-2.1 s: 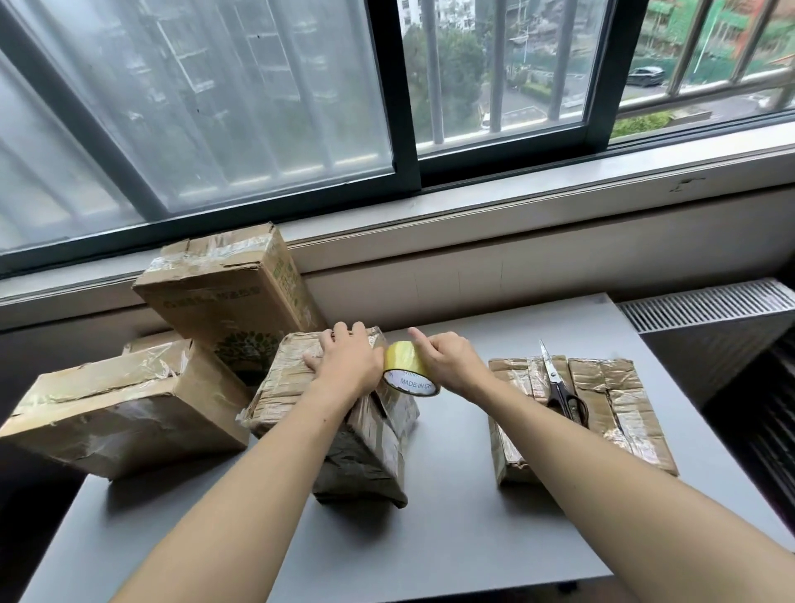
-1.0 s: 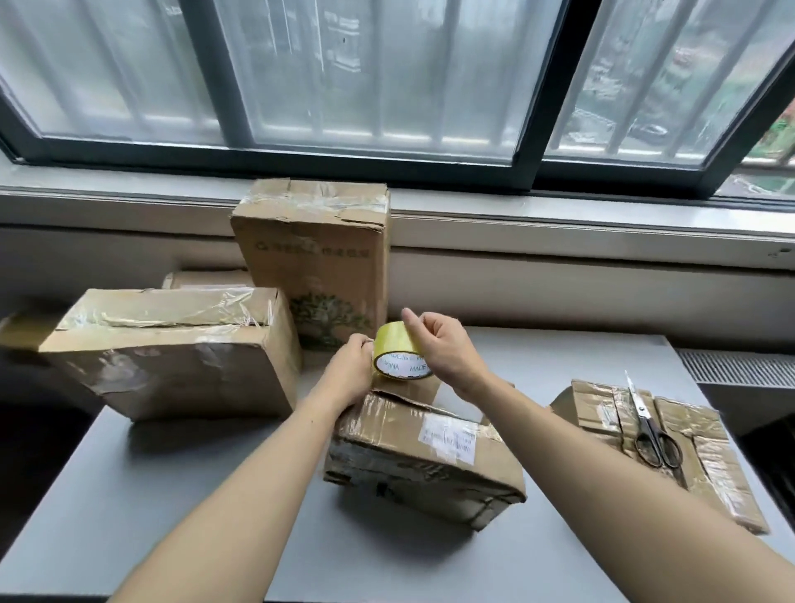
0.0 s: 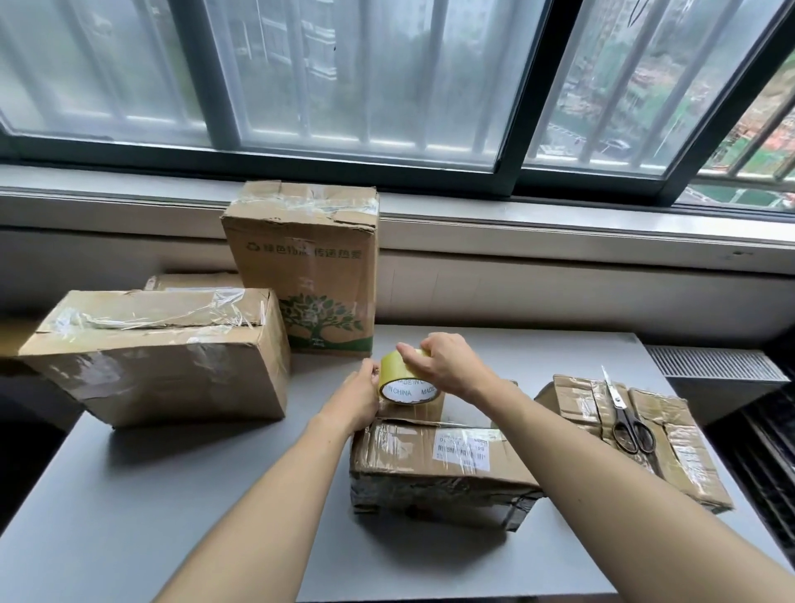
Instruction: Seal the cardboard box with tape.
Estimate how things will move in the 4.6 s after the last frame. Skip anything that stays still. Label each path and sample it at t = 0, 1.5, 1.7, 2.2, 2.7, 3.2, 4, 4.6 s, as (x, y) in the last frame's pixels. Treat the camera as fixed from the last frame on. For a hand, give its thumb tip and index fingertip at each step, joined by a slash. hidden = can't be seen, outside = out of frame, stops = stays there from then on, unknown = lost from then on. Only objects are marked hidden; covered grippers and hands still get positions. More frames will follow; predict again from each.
worn cardboard box with white shipping label: (441, 466) (446, 385) (446, 385) (446, 385) (446, 385) (446, 385) (453, 390) (461, 372)
yellow tape roll: (407, 378) (431, 366) (431, 366) (431, 366) (428, 367) (426, 368) (448, 333) (459, 312)
black-handled scissors: (625, 418) hidden (621, 396) (594, 383) (518, 338) (499, 379) (505, 393) (503, 372)
left hand: (385, 390)/(383, 375) (612, 367)/(601, 369) (617, 380)/(605, 379) (594, 380)/(574, 389) (503, 321)/(517, 327) (423, 367)/(406, 347) (452, 351)/(460, 342) (468, 326)/(473, 318)
right hand: (398, 346)/(436, 371) (624, 385)/(620, 386) (618, 411)/(627, 394) (590, 392)/(599, 388) (530, 338)/(520, 347) (480, 386)/(474, 388) (512, 406)/(505, 376) (498, 384)/(507, 378)

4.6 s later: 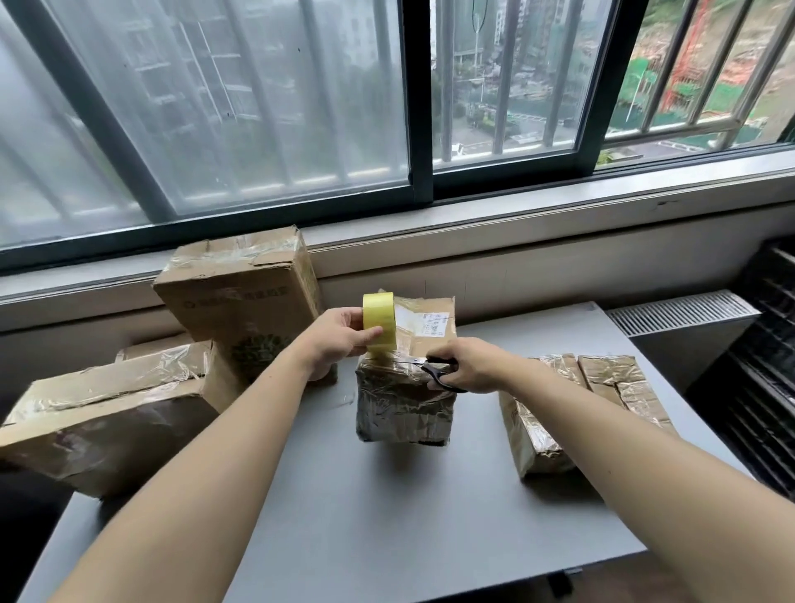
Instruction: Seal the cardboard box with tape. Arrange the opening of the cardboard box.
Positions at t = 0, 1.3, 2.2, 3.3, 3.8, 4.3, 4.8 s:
worn cardboard box with white shipping label: (406, 377) (417, 369) (417, 369) (408, 370) (388, 402) (402, 400) (426, 410)
yellow tape roll: (379, 322) (378, 310) (550, 361) (562, 378) stops
black-handled scissors: (432, 369) (434, 340) (598, 386) (606, 393) stops
left hand: (382, 334)/(389, 325) (380, 320)/(386, 312) (553, 382)/(557, 383) (426, 397)/(404, 366) (345, 445)/(318, 385) (334, 371)/(303, 382) (395, 344)/(412, 358)
right hand: (428, 382)/(438, 374) (438, 357)/(440, 337) (609, 399)/(591, 382) (502, 357)/(496, 352) (436, 415)/(423, 361) (436, 330)/(458, 345) (408, 320)/(406, 341)

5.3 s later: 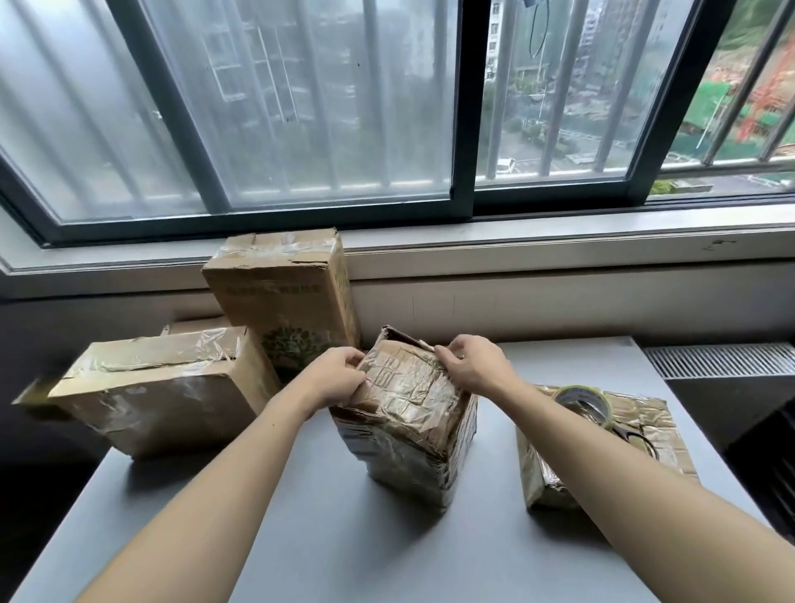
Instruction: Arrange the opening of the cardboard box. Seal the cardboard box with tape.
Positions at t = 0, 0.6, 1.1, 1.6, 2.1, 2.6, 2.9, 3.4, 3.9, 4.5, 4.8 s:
yellow tape roll: (583, 409) (583, 409) (583, 409) (594, 410) (573, 387) (490, 314) (451, 318) (411, 320) (394, 330) (399, 330) (402, 328)
left hand: (360, 376)/(374, 366) (355, 355)/(339, 377) (388, 341)/(368, 340) (532, 358)/(518, 359) (526, 364)/(532, 351) (490, 309)/(472, 278) (441, 297)/(441, 290) (384, 293)/(392, 289) (373, 299)/(372, 307) (372, 304)/(368, 313) (348, 280)/(357, 292)
right hand: (435, 348)/(447, 357) (419, 356)/(441, 350) (442, 349)/(455, 335) (543, 395)/(547, 390) (569, 407)/(555, 398) (501, 338)/(487, 321) (467, 339)/(450, 322) (420, 336)/(410, 326) (401, 346)/(393, 335) (396, 364)/(386, 355) (403, 355)/(397, 344)

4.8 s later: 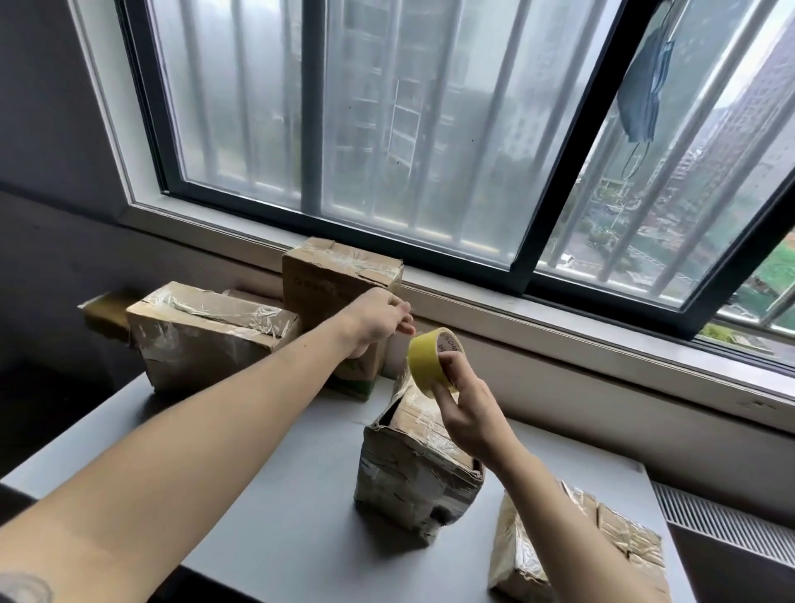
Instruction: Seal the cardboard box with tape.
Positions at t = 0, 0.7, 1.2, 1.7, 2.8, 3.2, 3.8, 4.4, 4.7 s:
yellow tape roll: (436, 362) (439, 358) (437, 349) (438, 363) (397, 386) (393, 396) (394, 400) (403, 378) (412, 368)
left hand: (406, 305)/(409, 318) (419, 331)/(417, 331) (415, 314)/(419, 318) (415, 305)/(418, 308) (355, 385)/(348, 405) (389, 420)/(367, 423) (378, 408)/(378, 419) (431, 419)/(384, 383) (416, 409)/(395, 379)
right hand: (430, 384)/(429, 372) (429, 380)/(428, 368) (427, 364)/(426, 354) (435, 353)/(432, 354) (394, 353)/(414, 379) (393, 363)/(418, 389) (398, 358)/(413, 402) (431, 337)/(429, 369) (427, 335)/(430, 359)

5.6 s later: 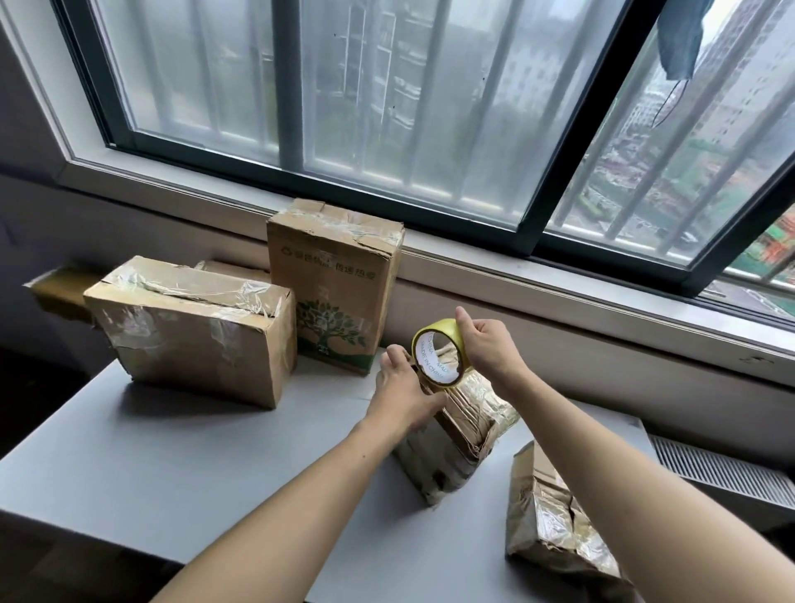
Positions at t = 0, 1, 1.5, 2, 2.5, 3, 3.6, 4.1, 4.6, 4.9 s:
yellow tape roll: (441, 353) (451, 351) (444, 355) (451, 355) (462, 355) (454, 366) (483, 404) (490, 413) (488, 402) (514, 422)
left hand: (445, 394)/(409, 360) (416, 376)/(416, 390) (416, 377)/(408, 369) (423, 386)/(411, 378) (427, 372)/(422, 367) (406, 376)/(404, 370) (397, 379)/(404, 387) (440, 364)/(415, 392) (426, 362)/(405, 376) (427, 362)/(408, 378)
right hand: (455, 307)/(461, 344) (466, 307)/(482, 339) (459, 308)/(476, 335) (472, 311)/(482, 343) (492, 308)/(495, 349) (472, 317)/(491, 355) (470, 359)/(494, 385) (471, 363)/(500, 392) (483, 350)/(499, 400) (500, 372)/(537, 399)

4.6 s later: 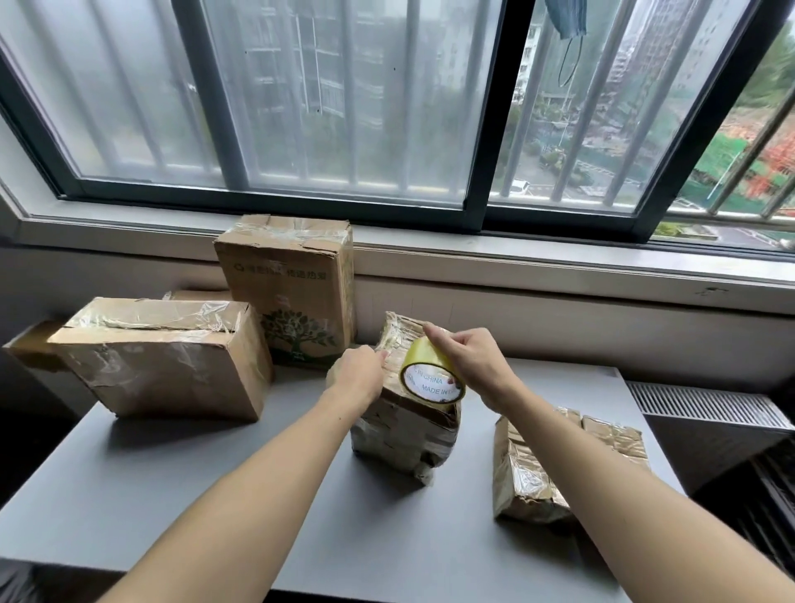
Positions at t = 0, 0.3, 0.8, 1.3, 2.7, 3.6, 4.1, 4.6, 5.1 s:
worn cardboard box with white shipping label: (404, 404) (405, 402) (414, 397) (408, 380) (404, 380) (414, 376) (409, 371) (415, 415) (376, 416)
yellow tape roll: (431, 372) (458, 387) (477, 388) (448, 373) (446, 417) (415, 449) (422, 416) (404, 385) (356, 407)
left hand: (380, 348)/(366, 365) (381, 347)/(368, 366) (450, 414)/(415, 352) (442, 400)/(390, 327) (405, 425)/(401, 381) (428, 412)/(404, 361) (406, 361)/(392, 355) (363, 369)/(346, 384) (308, 398)/(307, 420)
right hand: (418, 325)/(443, 368) (441, 343)/(475, 361) (470, 342)/(506, 367) (450, 326)/(465, 359) (439, 369)/(463, 398) (431, 420)/(422, 436) (430, 384)/(448, 420) (399, 340)/(424, 369) (335, 373)/(366, 388)

